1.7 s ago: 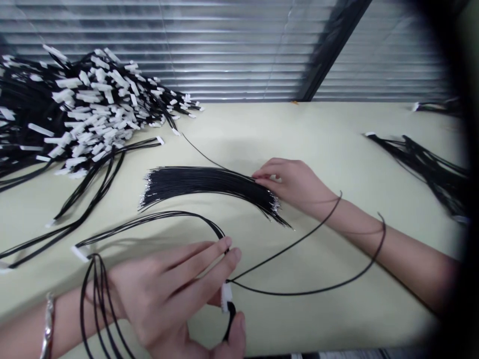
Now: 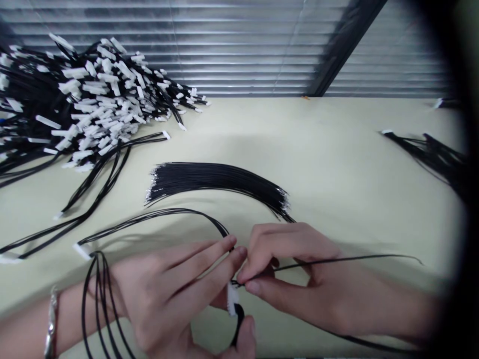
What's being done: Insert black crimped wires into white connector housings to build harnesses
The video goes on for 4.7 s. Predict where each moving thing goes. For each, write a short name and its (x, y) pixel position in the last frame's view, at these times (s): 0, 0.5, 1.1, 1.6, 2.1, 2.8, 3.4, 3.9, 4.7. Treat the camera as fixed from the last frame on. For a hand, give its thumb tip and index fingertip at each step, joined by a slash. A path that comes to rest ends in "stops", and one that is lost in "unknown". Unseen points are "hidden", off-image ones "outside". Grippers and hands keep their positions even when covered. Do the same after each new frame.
black wire harness with white connectors: (233, 298) (232, 299) (232, 302) (231, 302) (231, 302) (230, 310) (233, 310) (233, 304) (232, 300)
black crimped wire: (333, 260) (342, 274) (335, 280) (347, 319) (343, 328) (349, 325) (354, 289) (354, 275) (360, 267)
left hand: (225, 297)/(240, 256) (224, 300)/(236, 258) (241, 310)/(265, 270) (232, 298)/(248, 261) (228, 296)/(246, 261) (224, 303)/(244, 267) (228, 302)/(249, 270) (235, 299)/(250, 270) (225, 292)/(244, 260)
right hand: (246, 290)/(250, 293) (248, 280)/(247, 290) (247, 279)/(235, 293) (256, 280)/(239, 286) (257, 285)/(241, 291) (255, 293)/(234, 300) (275, 197)/(270, 197) (289, 188)/(287, 195) (280, 194)/(278, 198)

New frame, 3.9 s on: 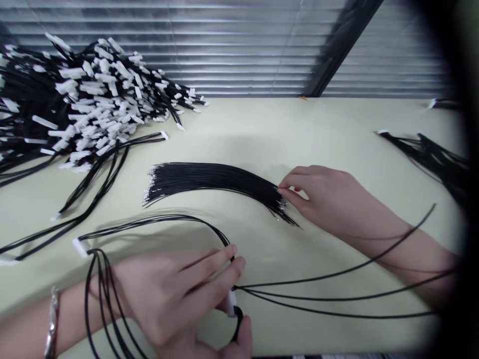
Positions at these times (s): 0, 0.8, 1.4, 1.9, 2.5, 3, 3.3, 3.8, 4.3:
black wire harness with white connectors: (231, 302) (231, 297) (231, 294) (231, 294) (232, 297) (232, 299) (231, 299) (229, 299) (230, 317)
black crimped wire: hidden (232, 176) (278, 225) (298, 236) (303, 241) (294, 238) (308, 242) (292, 250) (322, 245)
left hand: (233, 297)/(248, 268) (224, 290)/(242, 258) (229, 292)/(245, 260) (229, 287)/(244, 253) (231, 296)/(251, 259) (225, 298)/(246, 262) (225, 298)/(244, 264) (224, 294)/(243, 263) (233, 334)/(235, 297)
right hand: (286, 187)/(284, 194) (277, 194)/(276, 197) (238, 285)/(242, 283) (244, 279)/(247, 281) (248, 280)/(254, 287) (246, 281)/(246, 283) (248, 286)/(243, 288) (241, 296)/(254, 295) (269, 200)/(274, 202)

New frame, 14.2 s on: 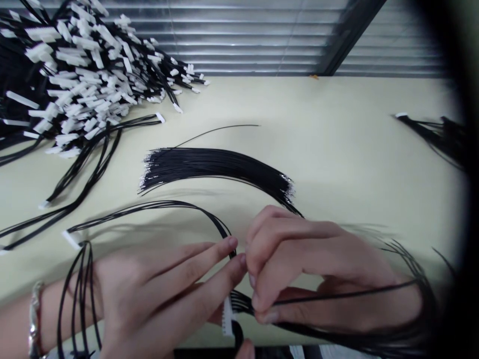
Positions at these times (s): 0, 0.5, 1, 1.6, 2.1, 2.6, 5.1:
right hand: (257, 328)/(260, 322) (254, 288)/(246, 296) (280, 185)/(283, 189) (287, 183)/(287, 191) (285, 186)/(287, 188) (283, 181)/(288, 185) (266, 324)/(268, 331)

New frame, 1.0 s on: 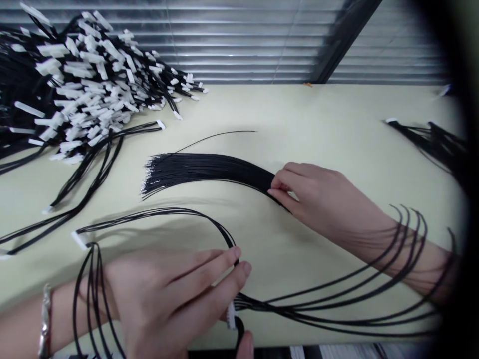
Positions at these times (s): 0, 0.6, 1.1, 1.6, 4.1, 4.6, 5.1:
black crimped wire: hidden hidden hidden hidden (351, 310) (347, 312) (354, 322)
right hand: (277, 189)/(280, 192) (284, 186)/(284, 195) (282, 190)/(284, 192) (280, 185)/(285, 189) (264, 320)/(265, 326) outside/(262, 326) (259, 312)/(249, 324)

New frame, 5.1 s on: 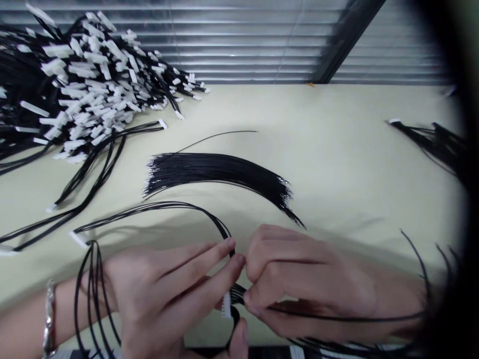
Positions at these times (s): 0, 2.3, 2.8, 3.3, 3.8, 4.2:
black wire harness with white connectors: (227, 305) hidden hidden hidden (293, 354) (237, 334)

